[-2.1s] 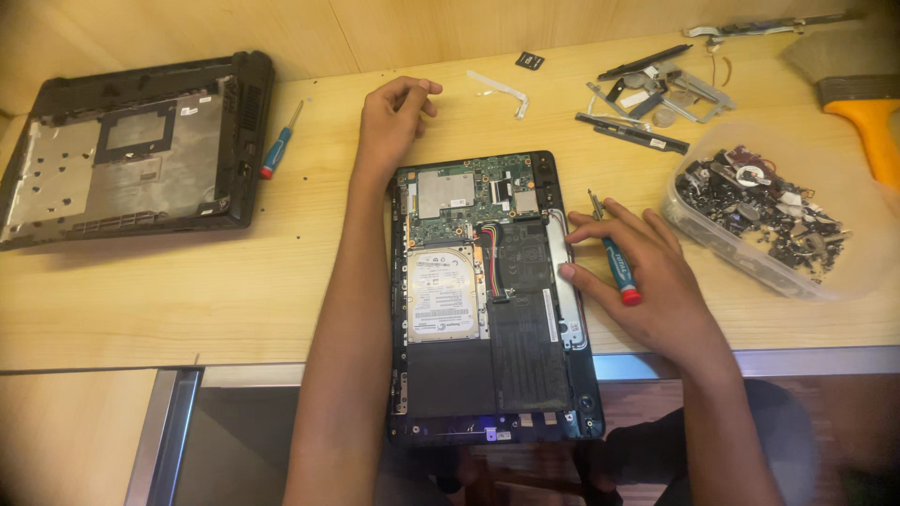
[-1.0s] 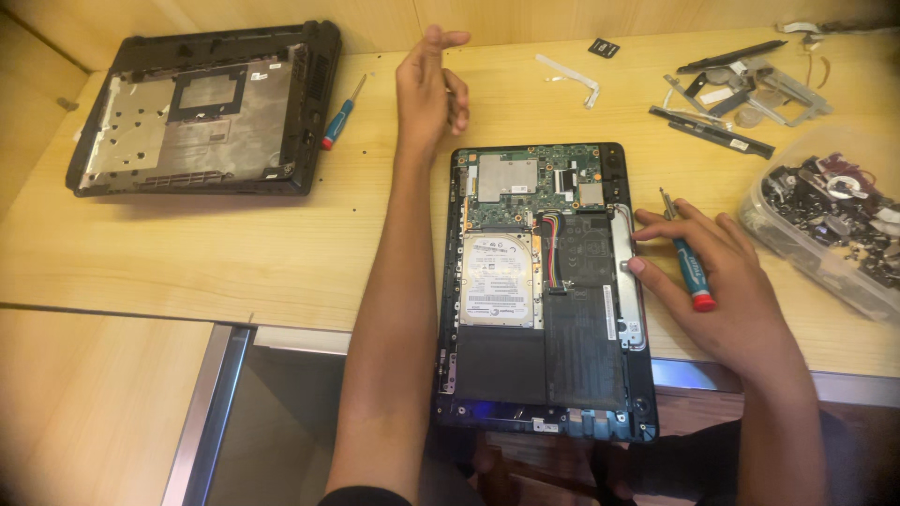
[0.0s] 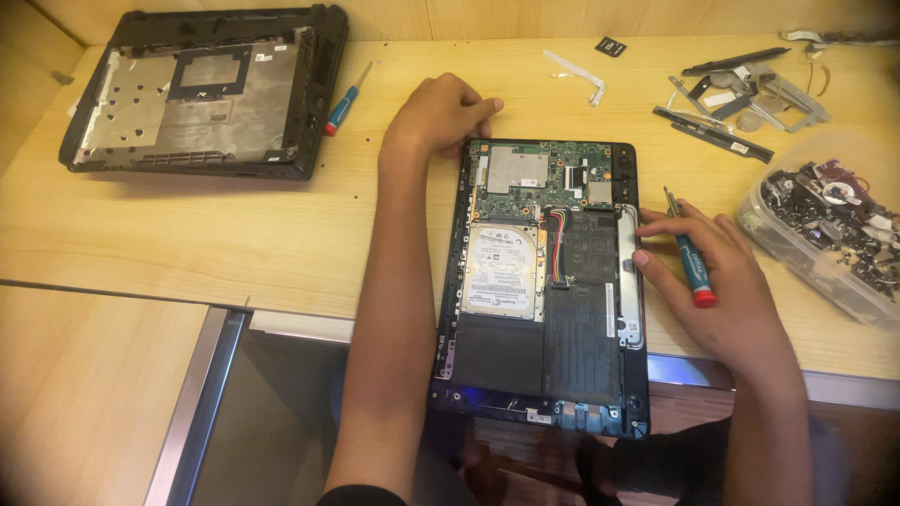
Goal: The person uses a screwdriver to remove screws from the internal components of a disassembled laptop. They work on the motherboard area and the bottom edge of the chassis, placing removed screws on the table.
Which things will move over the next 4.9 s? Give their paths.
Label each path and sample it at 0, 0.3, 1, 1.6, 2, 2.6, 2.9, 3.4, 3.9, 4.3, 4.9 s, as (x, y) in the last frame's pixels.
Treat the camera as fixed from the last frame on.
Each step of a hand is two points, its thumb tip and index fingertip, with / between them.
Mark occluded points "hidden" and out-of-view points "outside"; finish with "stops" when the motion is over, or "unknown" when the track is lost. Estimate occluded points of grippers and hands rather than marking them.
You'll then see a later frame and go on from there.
left hand: (501, 112)/(482, 147) (539, 102)/(531, 127) (504, 106)/(499, 107) (462, 117)/(442, 124) (443, 120)/(458, 129) (475, 97)/(482, 96) (466, 85)/(475, 87) (472, 101)/(479, 100) (475, 91)/(473, 100) (470, 87)/(474, 91) (478, 76)/(473, 71)

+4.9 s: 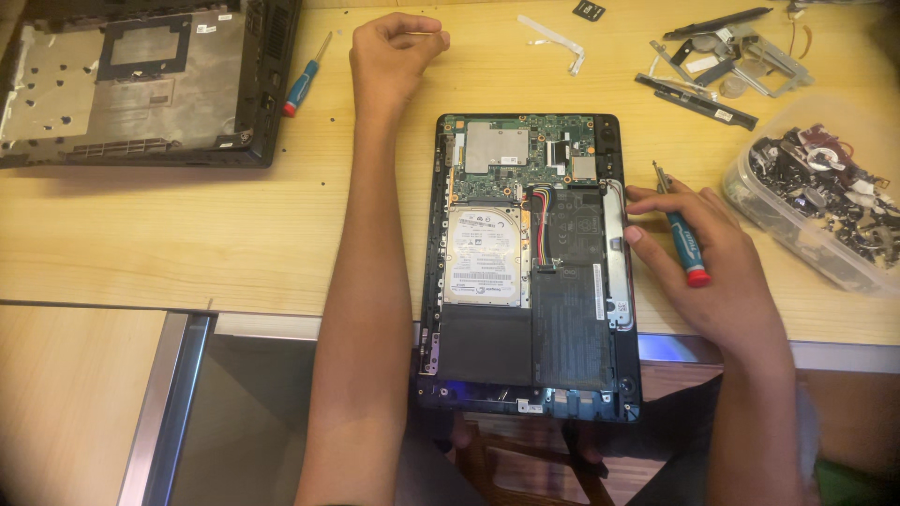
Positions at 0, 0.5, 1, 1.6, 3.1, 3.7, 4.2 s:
teal screwdriver with red cap: (682, 235) (681, 235) (681, 235) (682, 234) (682, 235) (681, 234) (741, 245)
left hand: (448, 44)/(442, 39) (442, 49)/(447, 43) (445, 56)/(449, 47) (451, 79)/(457, 68) (450, 76)/(460, 66) stops
right hand: (629, 243)/(632, 226) (630, 242)/(631, 226) (629, 244)/(631, 225) (627, 245)/(632, 225) (628, 245)/(630, 226) (630, 244)/(630, 226) (712, 221)/(711, 192)

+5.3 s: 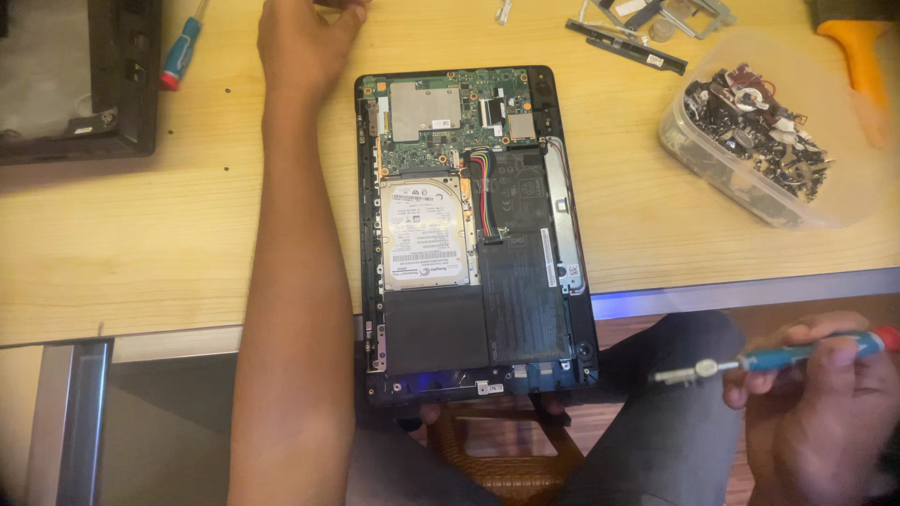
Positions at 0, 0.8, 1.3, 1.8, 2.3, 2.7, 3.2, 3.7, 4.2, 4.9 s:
teal screwdriver with red cap: (790, 356) (708, 364) (699, 381) (683, 398) (673, 369) (638, 344) hidden hidden hidden hidden
left hand: (359, 16)/(359, 11) (389, 89)/(358, 102) (417, 186)/(396, 192) (434, 198)/(418, 200) (571, 168)/(537, 175) (683, 267)/(634, 261) (680, 362)/(710, 352) (662, 398)/(709, 407) (639, 390)/(668, 375) (671, 375)/(712, 363)
right hand: (838, 354)/(807, 349) (706, 359)/(712, 361) (692, 388)/(704, 373) (662, 420)/(655, 397) (615, 381)/(636, 355) (583, 346)/(606, 349) (629, 380)/(630, 383) (626, 420)/(649, 354) (607, 386)/(597, 368) (634, 380)/(651, 366)

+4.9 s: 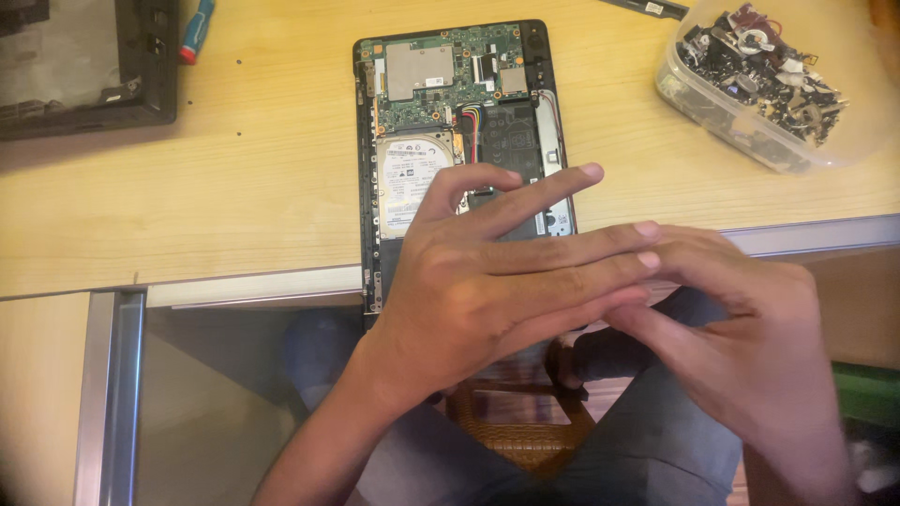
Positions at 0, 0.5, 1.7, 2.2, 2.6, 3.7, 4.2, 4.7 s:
left hand: (624, 285)/(651, 262) (608, 297)/(637, 271) (609, 285)/(637, 263) (645, 301)/(663, 263) (647, 295)/(668, 276) (635, 304)/(666, 279) (638, 290)/(663, 265) (467, 437)/(508, 423)
right hand: (608, 311)/(623, 295) (591, 328)/(582, 246) (577, 311)/(598, 287) (603, 320)/(610, 270) (622, 322)/(600, 273) (632, 329)/(627, 326) (603, 300)/(620, 293) (831, 266)/(815, 226)

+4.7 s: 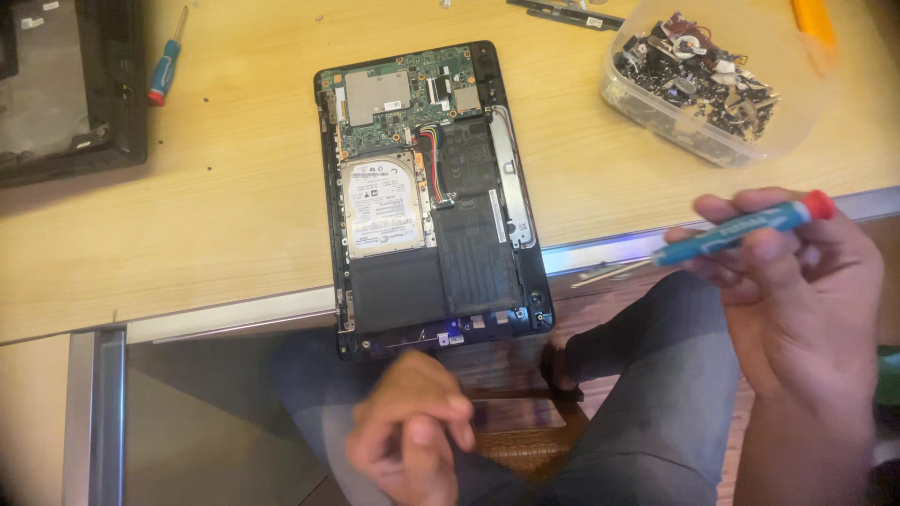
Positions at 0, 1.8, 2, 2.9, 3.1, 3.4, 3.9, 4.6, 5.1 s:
teal screwdriver with red cap: (724, 236) (695, 399) (724, 406) (626, 470) (630, 468) (625, 501) outside (558, 504) (534, 491)
left hand: (421, 430)/(465, 416) (540, 349)/(554, 386) (486, 365)/(488, 386) (460, 435)/(494, 422) (471, 446)/(499, 442) (474, 466)/(478, 466) (457, 481)/(456, 469) (440, 432)/(431, 432) (442, 418)/(436, 420)
right hand: (752, 246)/(740, 210) (752, 374)/(712, 373) (785, 412)/(749, 380) (668, 496)/(686, 447) (670, 503)/(691, 432) outside/(689, 473) outside outside outside/(560, 493)

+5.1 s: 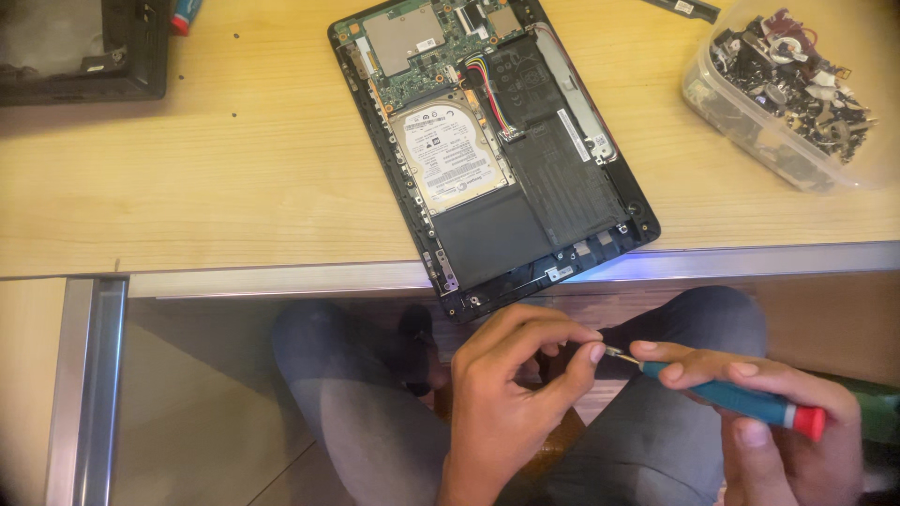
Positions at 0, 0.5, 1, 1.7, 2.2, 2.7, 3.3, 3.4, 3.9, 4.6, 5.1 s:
teal screwdriver with red cap: (717, 392) (728, 376) (774, 370) (755, 401) (740, 442) (739, 436) (696, 399) (703, 404) (717, 380) (741, 376) (720, 389)
tiny black screw: (603, 342) (565, 347) (598, 376) (579, 371) (568, 377) (570, 371) (538, 356) (544, 357) (553, 363) (576, 355) (569, 360)
left hand: (596, 348)/(592, 352) (557, 347)/(560, 347) (594, 381)/(584, 386) (576, 377)/(571, 380) (564, 382)/(562, 381) (568, 375)/(566, 373) (535, 359)/(533, 358) (541, 360)/(536, 359) (551, 368)/(545, 366) (498, 359)/(476, 334) (459, 329)/(439, 297)
right hand: (753, 424)/(747, 386) (770, 399)/(779, 364) (866, 403)/(865, 346) (826, 439)/(839, 397) (751, 431)/(772, 441) (773, 441)/(787, 434) (751, 427)/(738, 394) (746, 442)/(777, 409) (758, 410)/(795, 375) (816, 412)/(830, 366) (784, 427)/(810, 388)

